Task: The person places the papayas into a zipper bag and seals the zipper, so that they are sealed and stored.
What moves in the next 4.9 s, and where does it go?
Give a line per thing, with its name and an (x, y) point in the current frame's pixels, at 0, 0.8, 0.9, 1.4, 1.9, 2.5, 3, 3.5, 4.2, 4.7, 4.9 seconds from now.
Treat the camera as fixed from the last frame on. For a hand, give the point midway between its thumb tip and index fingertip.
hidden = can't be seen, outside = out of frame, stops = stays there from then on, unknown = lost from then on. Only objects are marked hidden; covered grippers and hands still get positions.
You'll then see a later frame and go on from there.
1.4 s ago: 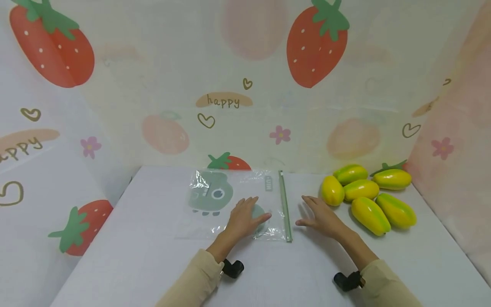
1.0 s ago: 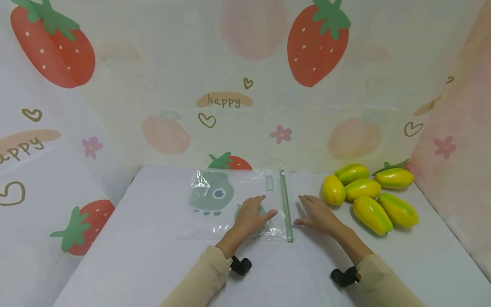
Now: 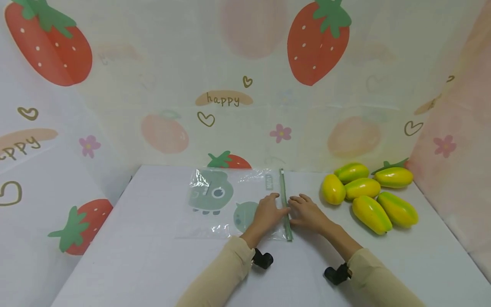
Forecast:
left hand: (279, 198) (277, 200) (277, 201) (275, 210) stops
right hand: (283, 207) (280, 211) (280, 211) (279, 211) (280, 211) (285, 200) (307, 179) (317, 172) (320, 179) (317, 183) (316, 183)

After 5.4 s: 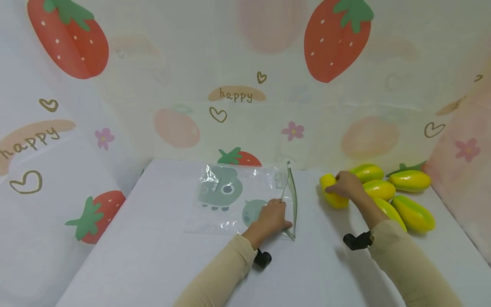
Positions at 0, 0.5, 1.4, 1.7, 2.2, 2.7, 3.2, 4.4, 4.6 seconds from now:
yellow-green papaya: (334, 191) (323, 192) (296, 191) (295, 191) (295, 190) (294, 191) (294, 192) stops
left hand: (282, 212) (282, 212) (282, 212) (282, 212) (282, 209) (275, 204) (279, 207) (283, 196) (284, 195)
right hand: (323, 183) (313, 183) (292, 181) (291, 181) (292, 181) (291, 181) stops

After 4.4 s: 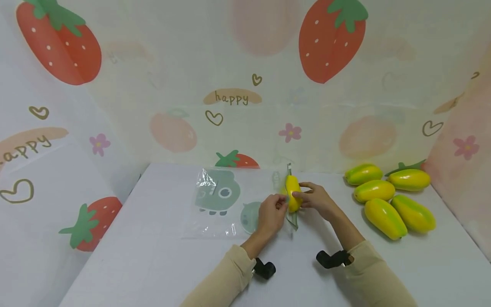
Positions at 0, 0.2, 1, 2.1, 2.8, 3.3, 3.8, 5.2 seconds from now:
yellow-green papaya: (292, 194) (289, 194) (280, 188) (258, 184) stops
right hand: (289, 187) (288, 186) (283, 185) (272, 186) (296, 181) (320, 182) (345, 188) (367, 207)

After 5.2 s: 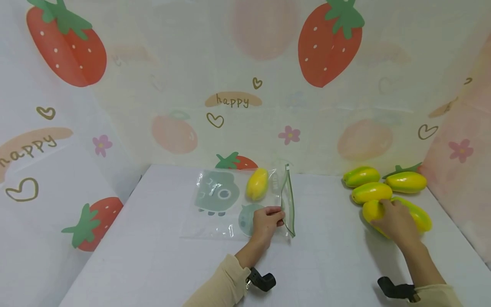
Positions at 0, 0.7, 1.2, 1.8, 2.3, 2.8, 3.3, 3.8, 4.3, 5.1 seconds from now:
yellow-green papaya: (383, 219) (382, 219) (378, 220) (360, 213) (343, 206) (327, 198) (315, 196) (305, 195) (296, 196) (281, 199)
right hand: (365, 208) (365, 209) (364, 209) (348, 203) (334, 194) (320, 187) (309, 185) (299, 184) (289, 184) (280, 193)

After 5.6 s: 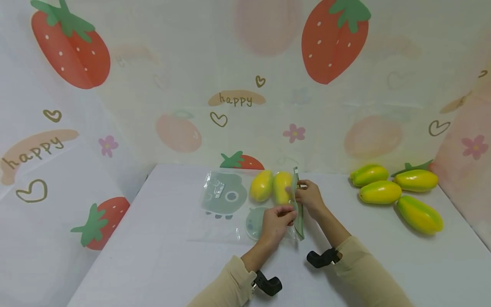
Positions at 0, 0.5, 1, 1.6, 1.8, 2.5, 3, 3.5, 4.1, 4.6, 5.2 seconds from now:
yellow-green papaya: (283, 188) (275, 187) stops
right hand: (285, 183) (281, 183) (288, 185) (306, 180) (311, 178) (335, 174) (349, 177) (357, 186) stops

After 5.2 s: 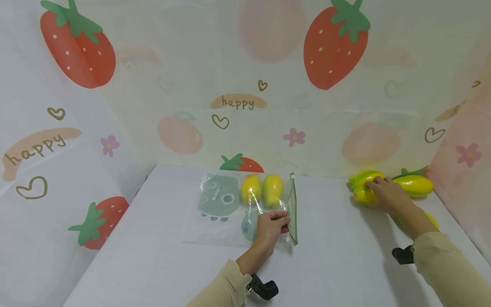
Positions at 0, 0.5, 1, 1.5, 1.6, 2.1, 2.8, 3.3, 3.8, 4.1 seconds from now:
yellow-green papaya: (373, 194) (369, 192) (360, 195) (349, 198) (347, 199) (334, 202) (316, 203) (305, 206) (293, 201) (289, 201)
right hand: (355, 192) (353, 190) (346, 189) (336, 190) (334, 190) (323, 192) (306, 192) (294, 194) (289, 190) (285, 193)

